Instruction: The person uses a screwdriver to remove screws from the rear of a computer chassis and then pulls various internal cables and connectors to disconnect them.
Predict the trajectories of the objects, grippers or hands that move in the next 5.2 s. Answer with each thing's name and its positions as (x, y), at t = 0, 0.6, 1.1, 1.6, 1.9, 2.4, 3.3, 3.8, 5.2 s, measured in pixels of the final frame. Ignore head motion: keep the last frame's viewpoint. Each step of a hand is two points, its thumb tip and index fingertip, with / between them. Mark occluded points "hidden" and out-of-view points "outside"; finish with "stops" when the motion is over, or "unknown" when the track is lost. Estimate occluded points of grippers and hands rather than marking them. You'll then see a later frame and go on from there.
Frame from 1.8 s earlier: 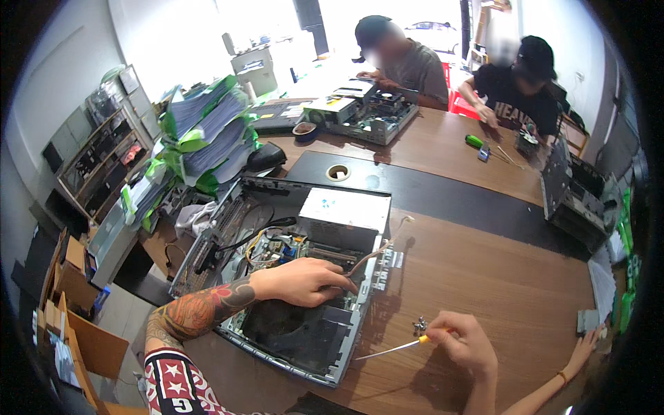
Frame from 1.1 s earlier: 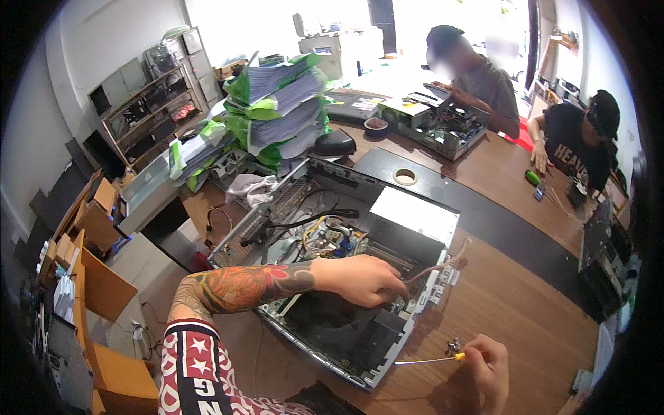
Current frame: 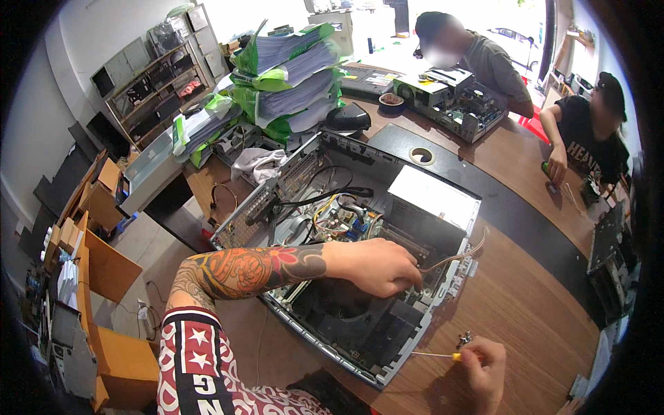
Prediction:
screwdriver with red and yellow handle: (452, 357) (479, 354) (463, 358) (447, 364) (444, 366) (461, 362) (457, 358) (437, 358) (443, 354)
left hand: (402, 288)/(414, 287) (402, 288)/(412, 287) (401, 288)/(411, 286) (401, 288)/(411, 286) (399, 289)/(409, 286) (397, 290)/(408, 287) (395, 287)/(407, 285) (391, 284)/(399, 280) (388, 281)/(395, 276)
right hand: (462, 354)/(464, 357) (492, 349)/(494, 356) (474, 355)/(478, 355) (457, 367)/(459, 365) (453, 370)/(457, 367) (473, 359)/(477, 357) (468, 356)/(471, 356) (437, 361)/(441, 360) (451, 353)/(447, 352)

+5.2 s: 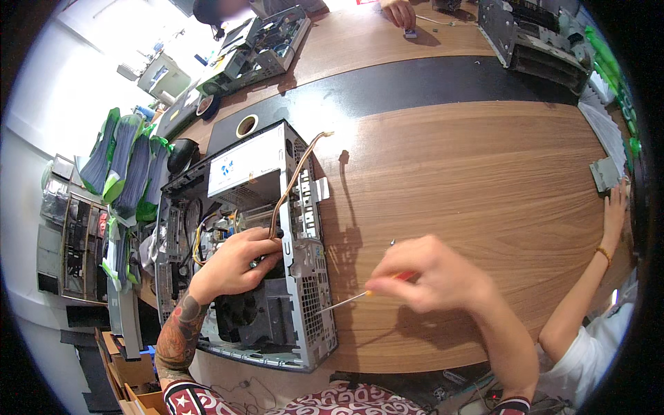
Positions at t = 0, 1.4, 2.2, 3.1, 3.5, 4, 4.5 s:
screwdriver with red and yellow handle: (369, 293) (388, 268) (397, 260) (387, 263) (385, 263) (391, 259) (378, 261)
left hand: (275, 262)/(280, 251) (275, 263)/(280, 254) (274, 263)/(279, 254) (259, 263)/(273, 250) (256, 264)/(272, 248) (246, 267)/(243, 258) (243, 267)/(236, 257)
right hand: (372, 289)/(379, 285) (395, 268)/(403, 259) (406, 256)/(412, 253) (392, 266)/(397, 258) (391, 265)/(403, 260) (396, 259)/(404, 250) (383, 268)/(393, 261)

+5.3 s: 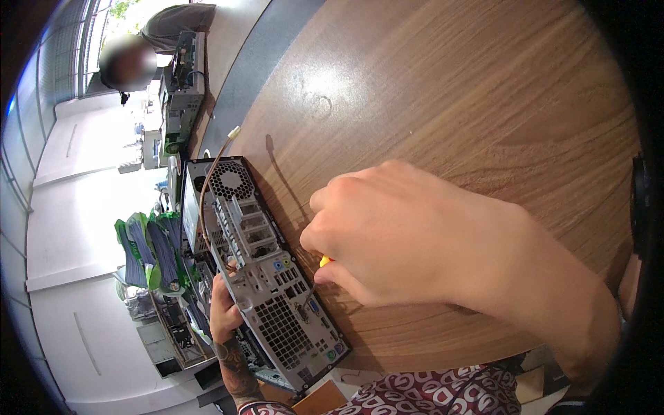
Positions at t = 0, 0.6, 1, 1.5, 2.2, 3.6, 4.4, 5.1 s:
screwdriver with red and yellow handle: (324, 262) (325, 258) (326, 263) (327, 266) (339, 266) (334, 263) (328, 272) (326, 271)
right hand: (331, 270)/(348, 250) (333, 268)/(349, 248) (336, 272)/(352, 252) (338, 276)/(351, 253) (345, 272)/(363, 253) (343, 271)/(358, 250) (339, 282)/(359, 260) (335, 280)/(355, 259)

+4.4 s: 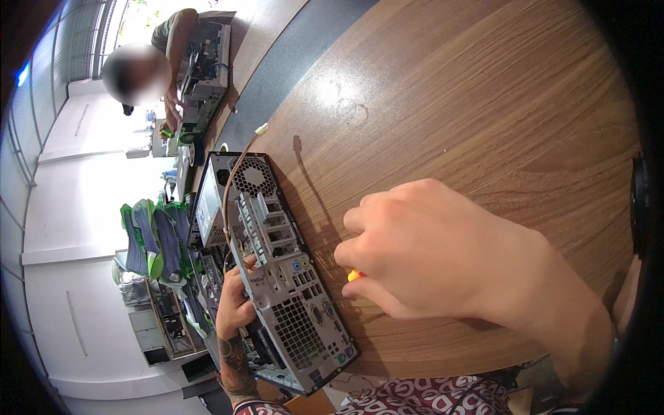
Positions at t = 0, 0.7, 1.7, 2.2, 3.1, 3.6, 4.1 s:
screwdriver with red and yellow handle: (352, 276) (350, 274) (349, 259) (351, 269) (369, 250) (368, 257) (371, 288)
left hand: (265, 296)/(266, 279) (265, 295)/(266, 278) (266, 297)/(268, 277) (271, 287)/(278, 274) (278, 287)/(282, 273) (276, 287)/(280, 274) (272, 292)/(278, 275)
right hand: (362, 286)/(383, 266) (358, 284)/(379, 264) (359, 266)/(377, 248) (355, 277)/(374, 260) (367, 258)/(391, 243) (367, 266)/(383, 253) (383, 294)/(401, 287)

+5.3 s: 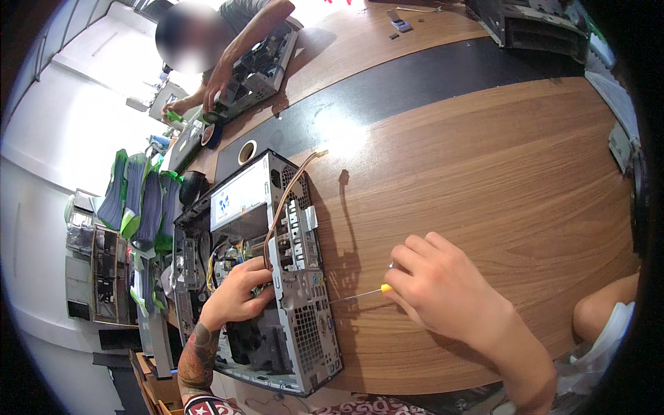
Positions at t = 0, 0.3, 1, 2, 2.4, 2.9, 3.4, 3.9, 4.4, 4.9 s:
right hand: (405, 290)/(407, 288) (403, 289)/(405, 287) (411, 291)/(422, 287) (415, 283)/(421, 280) (414, 282)/(423, 279) (407, 285)/(421, 281) (403, 283)/(418, 276) (397, 284)/(415, 276) (395, 283)/(404, 274) (396, 285)/(414, 277)

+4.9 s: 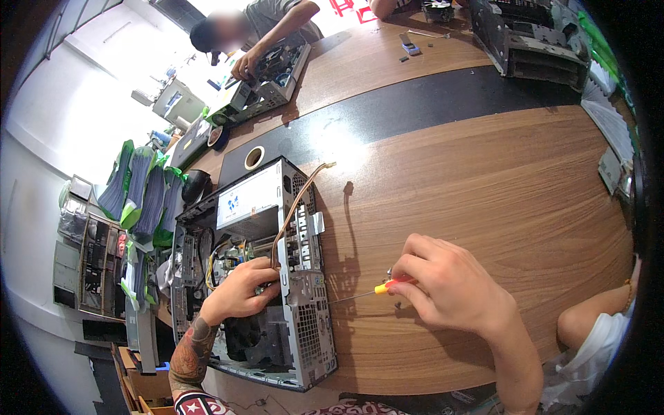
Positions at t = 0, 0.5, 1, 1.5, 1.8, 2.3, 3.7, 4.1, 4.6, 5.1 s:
screwdriver with red and yellow handle: (377, 290) (377, 290) (380, 289) (382, 290) (382, 288) (380, 290) (382, 299) (387, 286) (385, 273) (385, 271)
small silver screw: hidden hidden hidden hidden hidden hidden (413, 264) (414, 298) stops
right hand: (395, 288)/(411, 282) (395, 288)/(412, 281) (399, 287)/(415, 282) (401, 287)/(418, 281) (400, 286)/(416, 279) (398, 288)/(414, 281) (407, 301)/(418, 294) (410, 288)/(424, 274) (411, 277)/(418, 261) (411, 275)/(418, 262)

